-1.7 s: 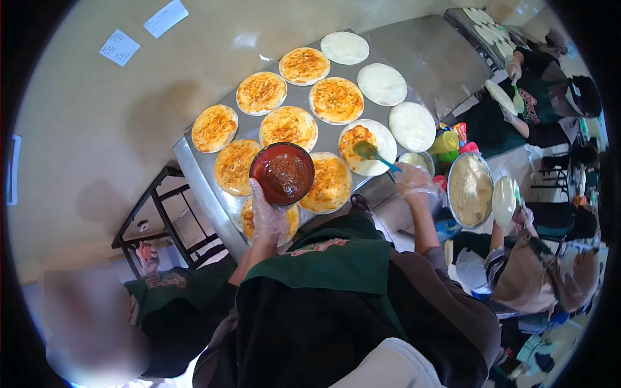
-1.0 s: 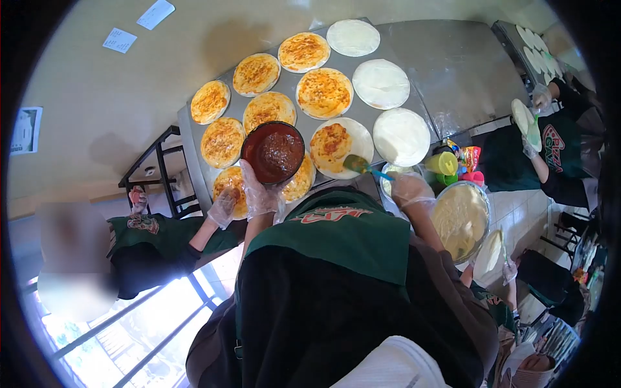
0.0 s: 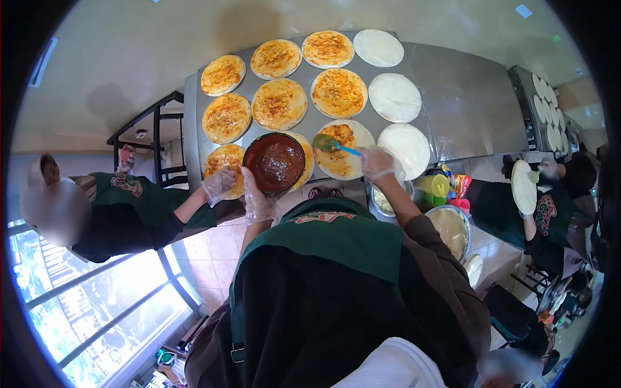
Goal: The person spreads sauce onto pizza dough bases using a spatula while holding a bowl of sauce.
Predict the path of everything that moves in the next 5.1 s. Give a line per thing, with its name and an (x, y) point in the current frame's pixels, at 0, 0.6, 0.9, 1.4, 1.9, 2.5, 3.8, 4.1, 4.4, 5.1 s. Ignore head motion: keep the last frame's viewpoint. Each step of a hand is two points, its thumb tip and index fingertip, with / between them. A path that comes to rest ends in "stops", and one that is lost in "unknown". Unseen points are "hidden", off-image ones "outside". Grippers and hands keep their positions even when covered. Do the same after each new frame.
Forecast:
red and black sauce bowl: (275, 163) (283, 161) (289, 160) (291, 160) (322, 151) (308, 153) (285, 161) (284, 162) (284, 160) (292, 156)
green spatula with blue handle: (339, 146) (383, 153) (353, 152) (381, 164) (341, 165) (368, 177) (346, 152) (352, 167) (368, 181) (378, 154)
left hand: (241, 169)/(256, 158) (250, 165)/(264, 156) (256, 164)/(270, 156) (259, 163)/(273, 154) (297, 145)/(304, 142) (281, 149)/(291, 144) (256, 164)/(267, 155) (252, 166)/(264, 157) (253, 164)/(266, 154) (261, 159)/(273, 151)
right hand: (363, 155)/(361, 152) (400, 171)/(400, 170) (375, 169)/(373, 164) (401, 180)/(400, 177) (366, 176)/(364, 171) (387, 198)/(387, 192) (368, 166)/(369, 164) (374, 179)/(376, 178) (391, 194)/(393, 192) (391, 178)/(393, 177)

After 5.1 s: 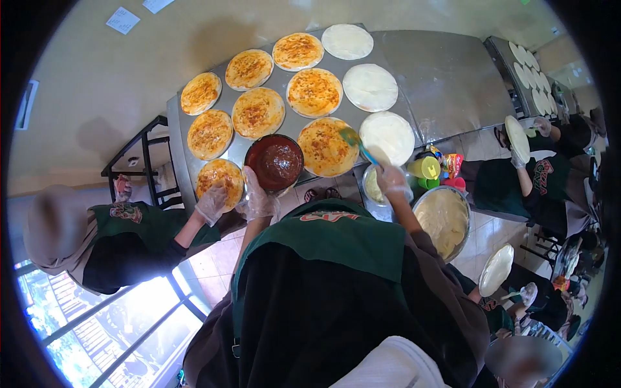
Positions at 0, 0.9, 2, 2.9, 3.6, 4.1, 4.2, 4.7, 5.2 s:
red and black sauce bowl: (274, 162) (277, 161) (320, 76) (318, 46) (308, 50) (306, 54) (305, 56) (306, 59) (311, 59)
green spatula with blue handle: (361, 146) (360, 142) (337, 83) (360, 38) (344, 31) (341, 40) (353, 49) (374, 43) (371, 33)
left hand: (243, 170)/(255, 160) (248, 164)/(262, 155) (299, 66)/(302, 72) (296, 40)/(306, 46) (286, 45)/(297, 49) (284, 49)/(294, 54) (281, 51)/(292, 56) (283, 54)/(293, 60) (288, 53)/(298, 60)
right hand: (377, 168)/(380, 167) (375, 153)/(376, 158) (355, 100)/(352, 112) (374, 56)/(374, 54) (361, 40)/(361, 41) (362, 48)/(358, 45) (374, 58)/(371, 54) (388, 58)/(388, 55) (384, 45)/(386, 49)

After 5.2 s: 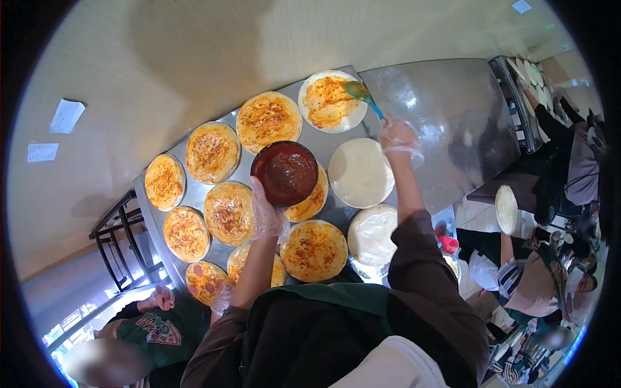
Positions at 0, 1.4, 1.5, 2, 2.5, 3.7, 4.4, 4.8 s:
red and black sauce bowl: (284, 174) (275, 183) (274, 182) (280, 183) (283, 181) (297, 176) (339, 180) (331, 184)
green spatula with blue handle: (367, 98) (325, 108) (327, 116) (344, 85) (360, 86) (326, 185) (370, 201) (383, 191)
left hand: (251, 178)/(268, 167) (240, 190)/(258, 177) (239, 191)/(257, 176) (245, 189)/(262, 176) (249, 187)/(268, 174) (274, 177)/(270, 170) (317, 172)/(318, 170) (308, 179)/(309, 173)
right hand: (385, 121)/(387, 123) (350, 122)/(348, 119) (351, 124)/(348, 121) (360, 102)/(362, 101) (380, 107)/(381, 107) (362, 204)/(356, 209) (387, 227)/(379, 229) (397, 221)/(390, 218)

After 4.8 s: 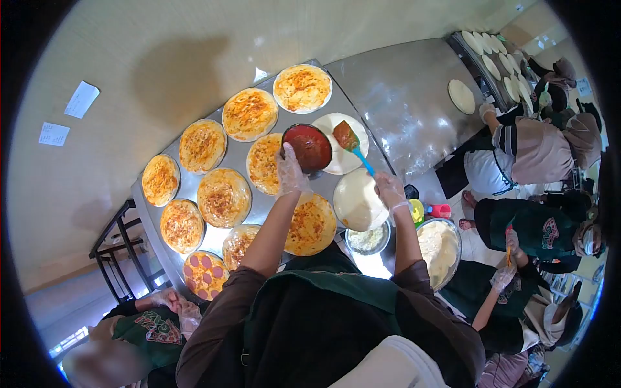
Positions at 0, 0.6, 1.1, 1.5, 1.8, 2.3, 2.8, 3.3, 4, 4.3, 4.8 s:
red and black sauce bowl: (307, 148) (286, 173) (279, 187) (274, 190) (267, 187) (262, 182) (283, 162) (306, 167) (278, 197) (264, 207) (269, 212)
green spatula with blue handle: (356, 150) (354, 153) (338, 160) (344, 146) (326, 100) (303, 106) (310, 162) (351, 154) (348, 142) (330, 142) (328, 150)
left hand: (285, 142)/(287, 145) (259, 174)/(267, 169) (250, 191)/(261, 181) (245, 194)/(256, 184) (239, 194)/(249, 185) (234, 188)/(245, 178) (271, 158)/(258, 154) (282, 161)/(286, 162) (245, 203)/(260, 188) (231, 215)/(248, 196) (236, 218)/(253, 201)
right hand: (375, 175)/(369, 176) (371, 179)/(372, 174) (359, 180)/(356, 175) (364, 172)/(360, 167) (339, 120)/(339, 119) (327, 119)/(327, 117) (335, 176)/(338, 179) (370, 180)/(367, 182) (363, 171)/(361, 163) (353, 166)/(350, 154) (355, 171)/(349, 157)

